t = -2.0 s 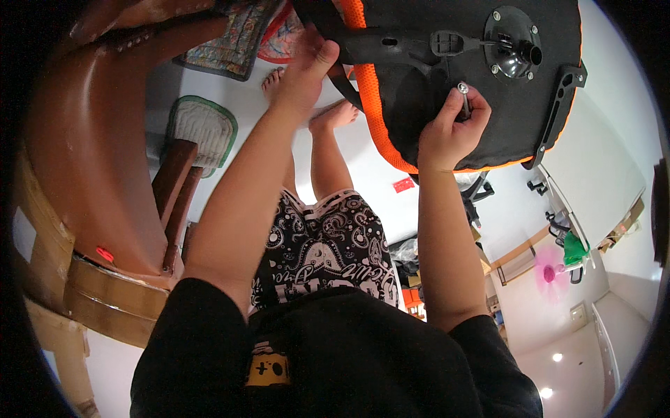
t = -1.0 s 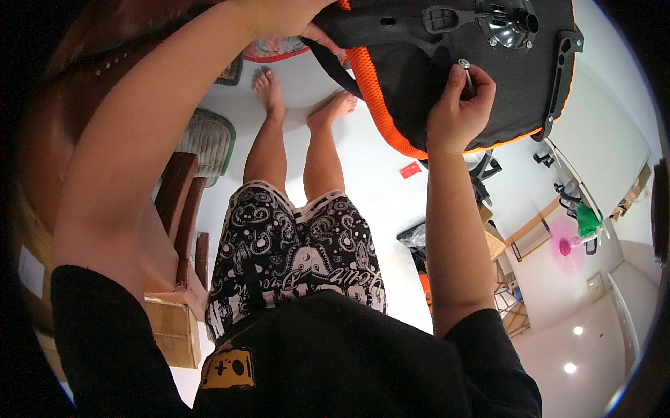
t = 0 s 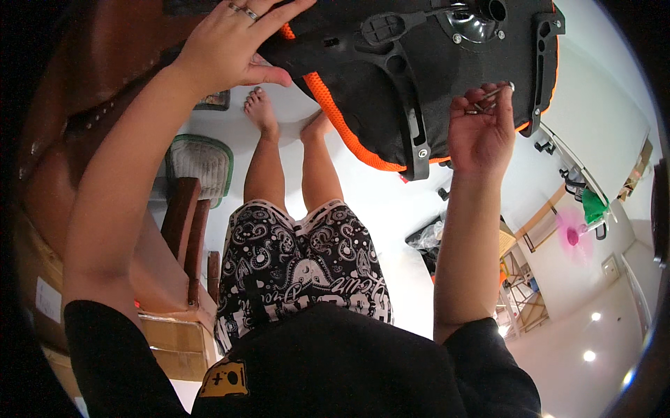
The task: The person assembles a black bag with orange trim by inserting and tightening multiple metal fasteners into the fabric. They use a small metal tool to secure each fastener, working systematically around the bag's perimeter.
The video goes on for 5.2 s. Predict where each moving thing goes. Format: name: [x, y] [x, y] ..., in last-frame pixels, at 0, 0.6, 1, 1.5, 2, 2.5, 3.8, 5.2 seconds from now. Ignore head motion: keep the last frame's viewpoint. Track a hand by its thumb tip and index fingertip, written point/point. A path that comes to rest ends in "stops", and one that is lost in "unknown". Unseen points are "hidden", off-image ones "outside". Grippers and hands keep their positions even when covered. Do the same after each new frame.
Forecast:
black chair seat with orange trim: [434, 63] [421, 65] [418, 67] [416, 65] [395, 65] [445, 43] [435, 34] [433, 63]
silver bolt: [498, 91] [445, 96] [465, 70] [448, 67] [342, 27] hidden hidden [313, 56]
silver hex key: [473, 110] [447, 128] [461, 118] [451, 116] [417, 45] hidden hidden [328, 109]
left hand: [279, 87]/outside [265, 70]/[256, 67] [361, 107]/[312, 77] [379, 158]/[343, 115] [291, 61]/[278, 54] [298, 52]/[289, 41] [294, 52]/[294, 37] [333, 127]/[325, 101]
right hand: [509, 94]/[499, 84] [453, 98]/[454, 84] [484, 88]/[473, 81] [464, 82]/[463, 74] [362, 38]/[360, 20] [326, 50]/[315, 39] [325, 50]/[327, 31] [338, 118]/[346, 108]

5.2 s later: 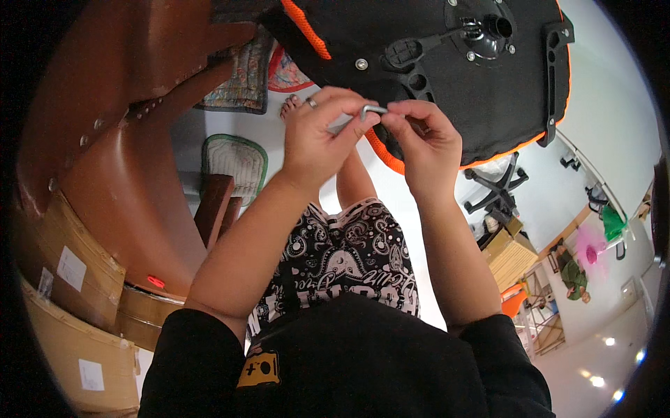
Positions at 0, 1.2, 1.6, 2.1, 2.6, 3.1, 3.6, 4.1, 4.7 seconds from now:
silver hex key: [373, 110] [381, 60] [381, 60] [375, 63] [371, 70] [370, 69] [335, 49] [383, 57] [393, 63]
left hand: [377, 125]/[370, 103] [357, 65]/[354, 49] [354, 67]/[358, 50] [360, 66]/[350, 54] [358, 68]/[359, 57] [357, 67]/[370, 51] [300, 49]/[305, 24] [373, 70]/[371, 41] [375, 62]/[379, 57]
right hand: [382, 118]/[388, 110] [393, 73]/[397, 67] [390, 74]/[392, 68] [390, 79]/[385, 72] [379, 91]/[377, 83] [360, 98]/[364, 84] [350, 47]/[355, 41] [393, 47]/[400, 38] [414, 69]/[401, 26]

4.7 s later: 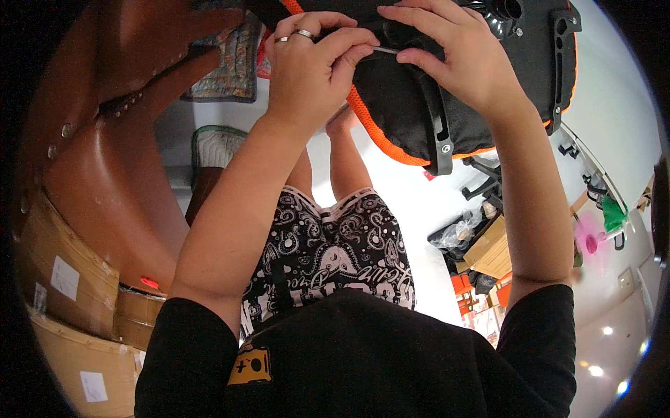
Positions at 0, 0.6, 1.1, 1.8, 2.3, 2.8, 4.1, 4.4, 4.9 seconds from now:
black chair seat with orange trim: [513, 63] [517, 63] [517, 78] stops
silver hex key: [385, 50] [357, 57] [324, 41] [364, 64] [310, 43] [337, 65] [351, 21] [324, 61] [317, 41]
left hand: [365, 50]/[369, 44] [372, 71]/[358, 55] [315, 41]/[313, 20] [339, 55]/[353, 46] [289, 47]/[291, 34] [351, 79]/[361, 50] [337, 23]/[335, 7] [331, 73]/[336, 44] [348, 40]/[358, 26]
right hand: [408, 57]/[393, 10] [414, 35]/[415, 6] [409, 36]/[411, 8] [400, 34]/[400, 5] [392, 36]/[393, 6] [398, 30]/outside [399, 32]/outside [398, 30]/outside [400, 26]/outside

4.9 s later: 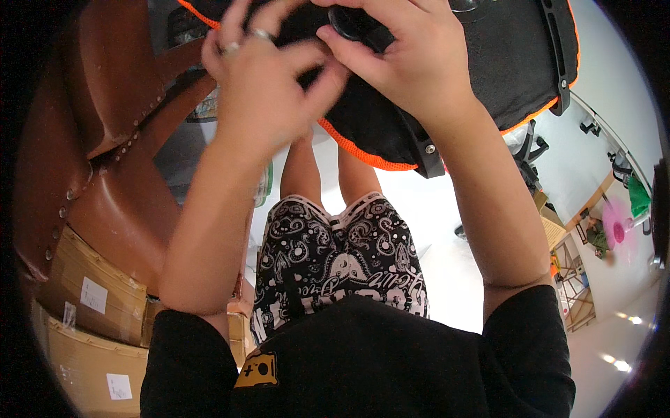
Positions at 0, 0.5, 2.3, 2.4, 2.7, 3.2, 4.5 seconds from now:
black chair seat with orange trim: [479, 54] [477, 53] [474, 55] [473, 53] [410, 52] [436, 43] [424, 42]
silver hex key: [277, 64] [267, 47] [295, 19] [299, 30] [324, 61] [311, 67] [325, 71]
left hand: [309, 56]/[315, 39] [245, 48]/[245, 36] [279, 32]/[274, 17] [287, 39]/[283, 19] [321, 75]/[319, 53] [310, 73]/[276, 46] [321, 92]/[318, 73]
right hand: [337, 33]/outside [335, 33]/outside [322, 35]/outside [322, 33]/outside [361, 39]/[380, 17] [370, 73]/[382, 51] [332, 80]/[333, 68]

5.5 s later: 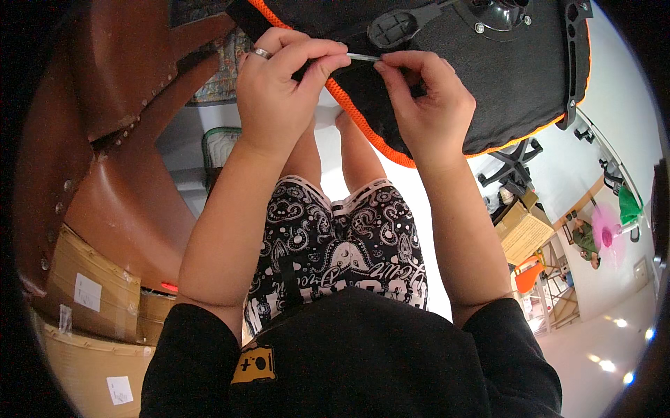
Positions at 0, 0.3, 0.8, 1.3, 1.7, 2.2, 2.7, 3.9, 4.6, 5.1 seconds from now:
black chair seat with orange trim: [461, 57] [461, 57] [461, 57] [461, 57] [461, 57] [461, 57] [461, 57] [468, 43] [482, 41] [424, 43]
silver hex key: [362, 57] [361, 57] [360, 56] [357, 62] [352, 59] [357, 56] [352, 57] [335, 55] [361, 38] [377, 29]
left hand: [342, 58]/[337, 49] [340, 62]/[337, 51] [339, 60]/[334, 49] [330, 59]/[326, 43] [335, 64]/[335, 39] [333, 62]/[332, 38] [332, 52]/[326, 39] [313, 72]/[278, 12] [297, 59]/[279, 19] [290, 53]/[278, 21]
right hand: [379, 67]/[384, 61] [379, 64]/[391, 60] [377, 60]/[396, 54] [373, 70]/[379, 62] [375, 73]/[370, 63] [380, 74]/[376, 63] [369, 79]/[366, 63] [336, 62]/[288, 15] outside [396, 53]/[402, 18]

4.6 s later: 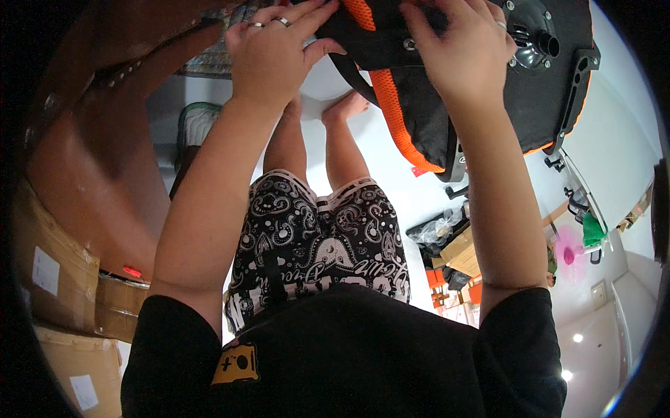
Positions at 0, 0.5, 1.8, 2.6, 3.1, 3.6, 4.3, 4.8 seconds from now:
black chair seat with orange trim: [511, 78] [461, 65] [456, 74] [507, 65] [506, 65] [518, 77] [522, 86] [522, 98]
silver hex key: [411, 45] [425, 41] [432, 63] hidden hidden hidden [401, 7] outside
left hand: [330, 45]/[324, 2] [325, 38]/[322, 3] [366, 65]/[348, 4] [359, 51]/outside [354, 47]/outside [419, 48]/[418, 2] [395, 27]/outside [383, 16]/outside
right hand: [422, 9]/outside [437, 67]/[450, 39] [448, 76]/[440, 57] [393, 9]/outside outside outside [445, 52]/[488, 28] [445, 52]/[485, 27]

